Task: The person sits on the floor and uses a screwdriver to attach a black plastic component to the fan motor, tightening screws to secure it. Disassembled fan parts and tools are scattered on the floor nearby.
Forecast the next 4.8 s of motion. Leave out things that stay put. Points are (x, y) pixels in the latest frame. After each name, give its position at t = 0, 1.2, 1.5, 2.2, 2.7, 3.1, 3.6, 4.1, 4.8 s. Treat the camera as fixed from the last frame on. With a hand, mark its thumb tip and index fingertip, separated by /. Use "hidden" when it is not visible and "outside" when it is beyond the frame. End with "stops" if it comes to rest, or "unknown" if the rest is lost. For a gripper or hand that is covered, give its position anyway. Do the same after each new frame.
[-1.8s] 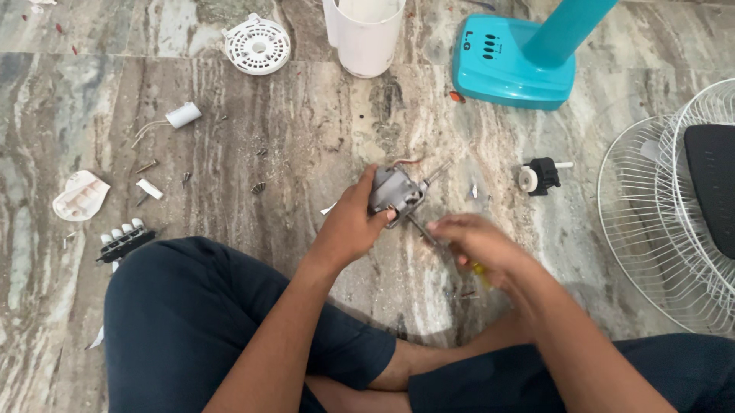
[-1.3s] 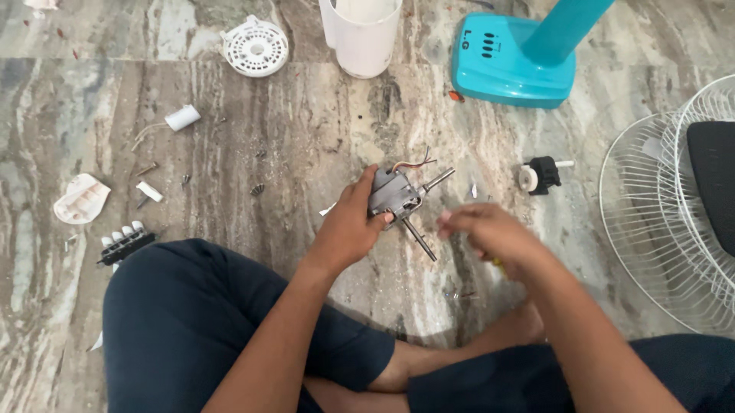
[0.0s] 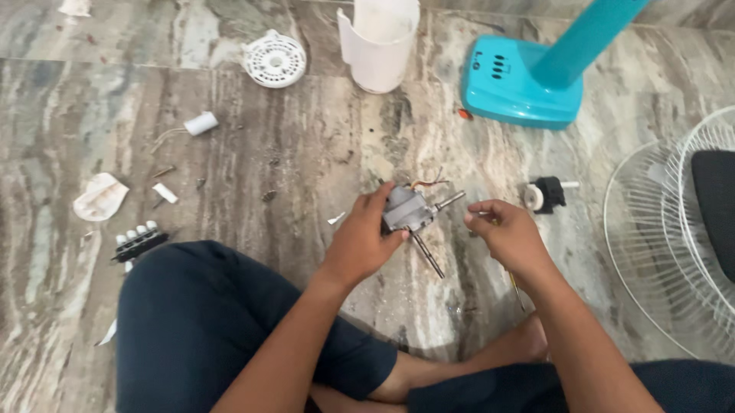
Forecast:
grey metal fan motor: (407, 211) (414, 209) (416, 203) (420, 200) (415, 201) (414, 197) (413, 194) (421, 180) (437, 192)
black plastic gearbox with white knob: (548, 194) (548, 194) (548, 188) (547, 177) (487, 147) (487, 171) (496, 171) (523, 153) (506, 166)
yellow screwdriver: (514, 285) (516, 247) (548, 242) (544, 242) (540, 242) (516, 229) (518, 229) (522, 216) (495, 227)
left hand: (345, 159)/(320, 154) (318, 139)/(279, 133) (321, 132)/(304, 117) (404, 142)/(382, 117) (393, 157)/(363, 134) (422, 162)/(382, 141) (390, 157)/(356, 144) (412, 141)/(363, 111) (362, 145)/(335, 131)
right hand: (561, 182)/(546, 189) (470, 144)/(527, 98) (566, 139)/(594, 132) (551, 150)/(591, 139) (596, 128)/(594, 124) (581, 140)/(595, 128) (589, 144)/(598, 136) (549, 122)/(579, 103) (549, 147)/(562, 150)

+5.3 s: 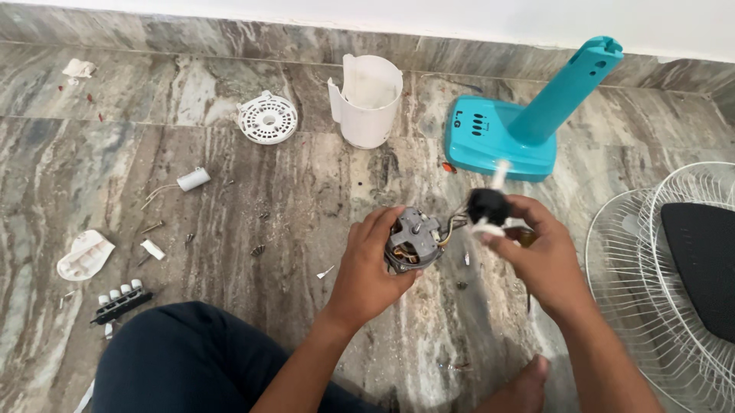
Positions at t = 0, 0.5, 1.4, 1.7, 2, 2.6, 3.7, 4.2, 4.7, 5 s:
grey metal fan motor: (412, 240) (416, 246) (421, 254) (421, 256) (417, 247) (419, 258) (423, 257) stops
black plastic gearbox with white knob: (488, 209) (450, 232) (430, 232) (435, 237) (436, 229) (430, 235) (441, 241) (449, 234) (443, 238) (442, 236)
yellow screwdriver: (526, 247) (498, 252) (490, 250) (488, 249) (486, 251) (483, 255) hidden (511, 245) stops
left hand: (343, 182)/(322, 171) (345, 179)/(318, 172) (330, 185)/(318, 175) (358, 181)/(339, 164) (330, 189)/(325, 175) (379, 193)/(350, 188) (415, 198)/(356, 181) (408, 198)/(347, 182) (390, 196)/(341, 193) (372, 192)/(344, 181)
right hand: (565, 175)/(573, 183) (512, 177)/(541, 149) (526, 172)/(544, 157) (524, 175)/(545, 146) (511, 174)/(540, 170) (506, 175)/(522, 149) (500, 179)/(531, 147) (525, 169)/(547, 145) (515, 175)/(538, 148) (528, 175)/(553, 157)

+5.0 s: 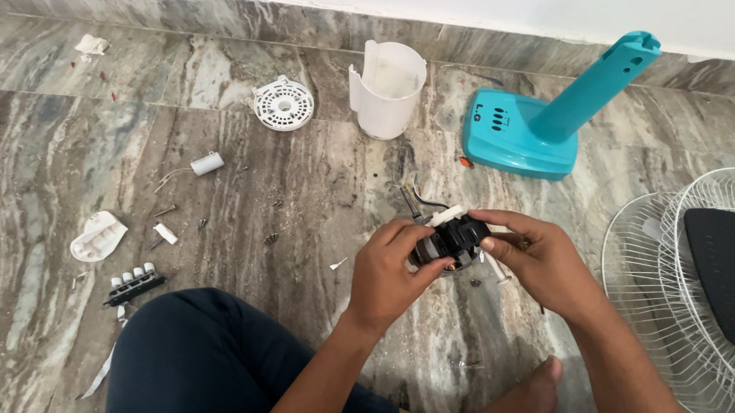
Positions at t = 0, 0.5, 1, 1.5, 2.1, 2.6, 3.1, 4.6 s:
grey metal fan motor: (440, 251) (439, 251) (437, 252) (436, 254) (441, 254) (440, 257) (440, 273) (435, 259)
black plastic gearbox with white knob: (459, 234) (459, 232) (455, 235) (455, 238) (462, 238) (462, 241) (450, 244) (438, 236)
left hand: (387, 187)/(362, 174) (422, 190)/(376, 162) (421, 187)/(387, 166) (428, 196)/(386, 169) (388, 210)/(366, 206) (404, 202)/(362, 200) (330, 189)/(329, 170) (374, 175)/(365, 166)
right hand: (550, 175)/(582, 158) (563, 168)/(578, 143) (558, 163)/(585, 137) (543, 176)/(566, 147) (557, 172)/(578, 151) (560, 175)/(579, 164) (551, 165)/(566, 144) (612, 163)/(636, 155)

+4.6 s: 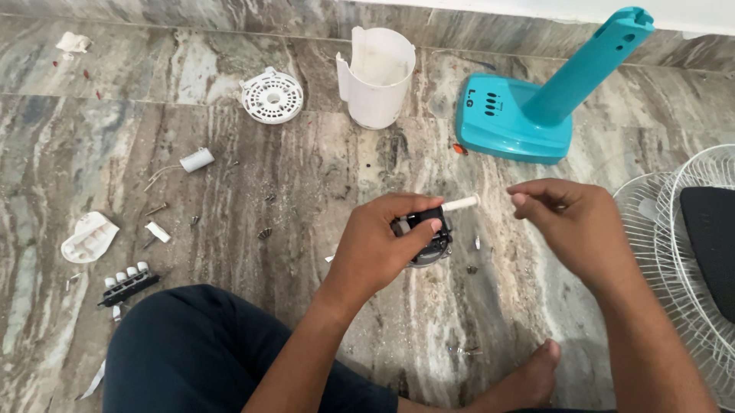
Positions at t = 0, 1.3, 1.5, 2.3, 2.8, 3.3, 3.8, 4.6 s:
black plastic gearbox with white knob: (427, 224) (431, 228) (428, 226) (428, 224) (424, 222) (439, 222) (442, 216) (433, 214)
yellow screwdriver: hidden hidden hidden (512, 229) (485, 234) (507, 235) (481, 260) (476, 259)
small metal screw: (472, 270) (472, 270) (471, 270) (476, 225) (457, 223) (480, 222) hidden hidden
left hand: (361, 164)/(349, 155) (334, 174)/(329, 168) (348, 167)/(337, 160) (400, 155)/(383, 133) (346, 153)/(344, 137) (367, 161)/(361, 132) (321, 205)/(338, 174) (316, 186)/(337, 163)
right hand: (603, 142)/(627, 133) (577, 240)/(559, 247) (576, 242)/(555, 236) (593, 174)/(621, 169) (592, 191)/(613, 160) (614, 213)/(606, 181) (592, 252)/(582, 220) (557, 219)/(553, 210)

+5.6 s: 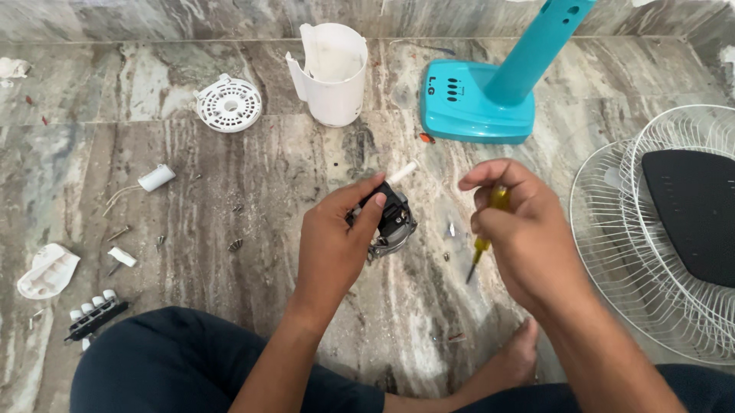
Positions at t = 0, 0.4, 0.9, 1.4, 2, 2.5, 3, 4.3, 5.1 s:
yellow screwdriver: (488, 227) (449, 206) (447, 204) (446, 204) (438, 202) (429, 207) stops
left hand: (281, 179)/(288, 177) (270, 172)/(269, 149) (265, 187)/(266, 160) (262, 188)/(263, 164) (266, 175)/(263, 153) (310, 158)/(298, 147) (288, 173)/(295, 154) (294, 164)/(294, 147) (288, 163)/(288, 141)
right hand: (546, 139)/(566, 147) (506, 144)/(539, 127) (533, 139)/(559, 114) (517, 139)/(556, 107) (546, 145)/(551, 127) (552, 147)/(544, 134) (510, 148)/(533, 112) (540, 153)/(550, 147) (568, 149)/(555, 159)

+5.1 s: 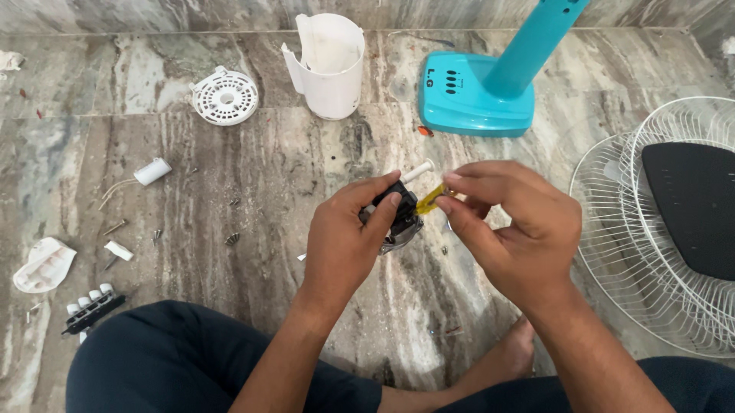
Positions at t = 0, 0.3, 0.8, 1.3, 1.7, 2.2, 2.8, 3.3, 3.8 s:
left hand: (287, 159)/(287, 137) (278, 170)/(285, 141) (287, 161)/(289, 143) (292, 165)/(298, 147) (285, 176)/(288, 159) (291, 161)/(285, 146) (301, 158)/(300, 138) (291, 163)/(292, 142) (315, 153)/(307, 135)
right hand: (572, 146)/(560, 155) (554, 144)/(570, 136) (541, 143)/(562, 140) (560, 148)/(576, 138) (547, 144)/(566, 136) (525, 142)/(558, 121) (542, 141)/(561, 131) (590, 161)/(574, 152) (533, 136)/(560, 129)

